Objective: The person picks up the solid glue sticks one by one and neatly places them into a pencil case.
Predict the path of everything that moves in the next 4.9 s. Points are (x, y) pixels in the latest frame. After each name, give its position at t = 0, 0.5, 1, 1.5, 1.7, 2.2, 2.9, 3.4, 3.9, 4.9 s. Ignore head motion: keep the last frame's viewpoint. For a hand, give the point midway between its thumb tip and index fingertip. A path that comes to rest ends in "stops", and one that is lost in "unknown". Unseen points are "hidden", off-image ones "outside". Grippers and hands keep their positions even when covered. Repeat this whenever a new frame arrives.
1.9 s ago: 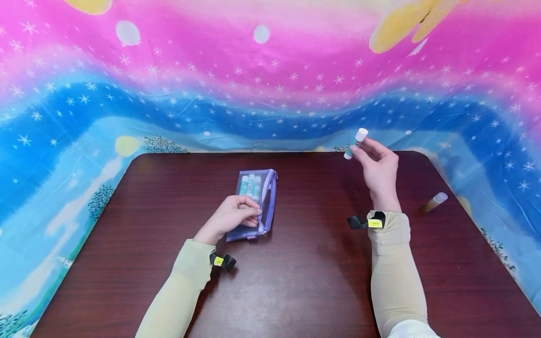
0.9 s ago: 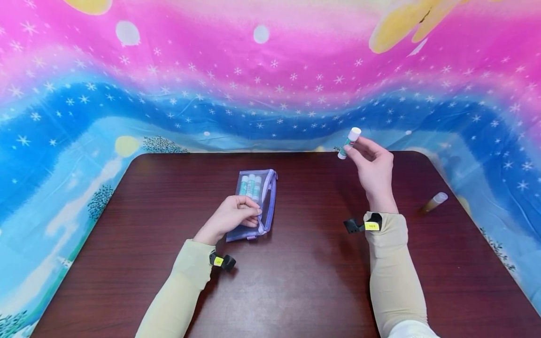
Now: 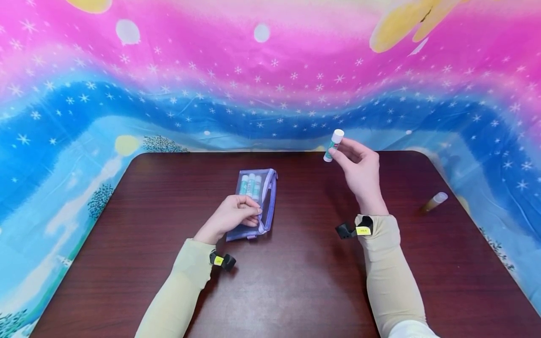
green and white glue stick: (333, 146) (320, 150) (310, 155) (298, 161) (295, 163) (287, 168) (279, 176) (275, 181) (273, 186) (269, 191)
right hand: (337, 144) (324, 149) (313, 153) (301, 159) (298, 162) (290, 167) (282, 174) (279, 179) (276, 183) (278, 186)

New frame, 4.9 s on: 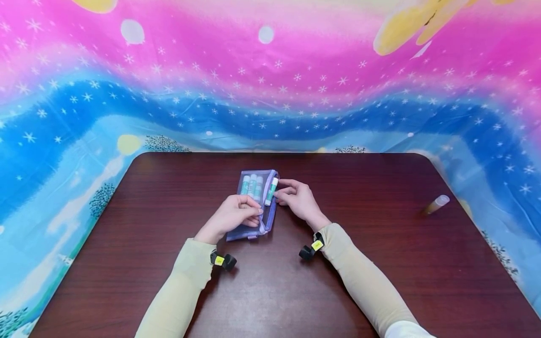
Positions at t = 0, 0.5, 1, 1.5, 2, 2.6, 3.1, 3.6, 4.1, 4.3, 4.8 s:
green and white glue stick: (271, 192) (260, 188) stops
right hand: (279, 187) (279, 185) (281, 182) (282, 180) (284, 175) (294, 168) (309, 158) (317, 153) (329, 147) (336, 145) (344, 142)

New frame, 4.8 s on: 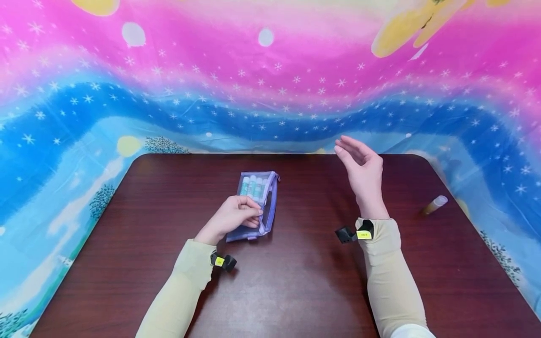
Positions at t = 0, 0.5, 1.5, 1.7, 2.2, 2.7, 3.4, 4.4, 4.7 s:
right hand: (343, 143) (349, 144) (383, 149) (390, 150) (418, 151) (443, 153) (457, 165) (447, 187) (443, 191)

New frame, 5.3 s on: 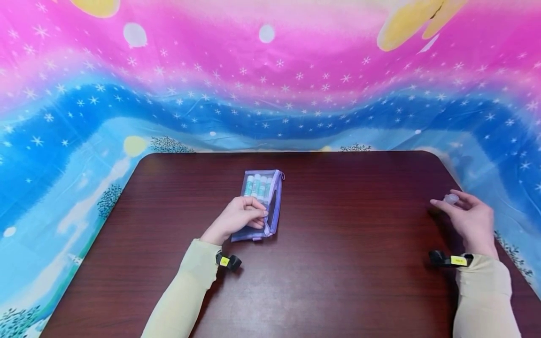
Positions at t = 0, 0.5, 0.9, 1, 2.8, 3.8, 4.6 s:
amber glue stick with translucent cap: (447, 201) (447, 201) (446, 201) (446, 201) (442, 191) (437, 177) (420, 172)
right hand: (446, 196) (439, 203) (442, 206) (442, 207) (439, 197) (434, 186) (417, 182)

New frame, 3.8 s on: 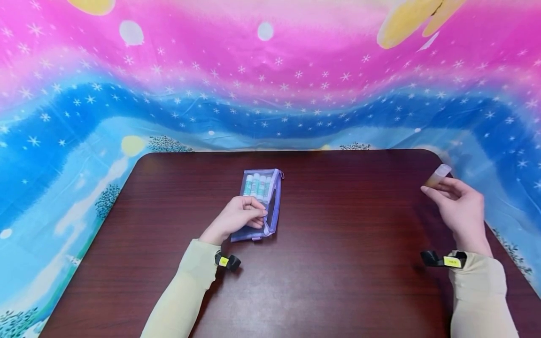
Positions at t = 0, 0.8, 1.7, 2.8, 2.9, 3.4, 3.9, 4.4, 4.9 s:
amber glue stick with translucent cap: (437, 177) (421, 170) (378, 181) (344, 190) (341, 191) (326, 190) (312, 191) (304, 189) (297, 187)
right hand: (434, 185) (417, 181) (379, 190) (346, 198) (343, 198) (328, 198) (315, 199) (307, 197) (299, 194)

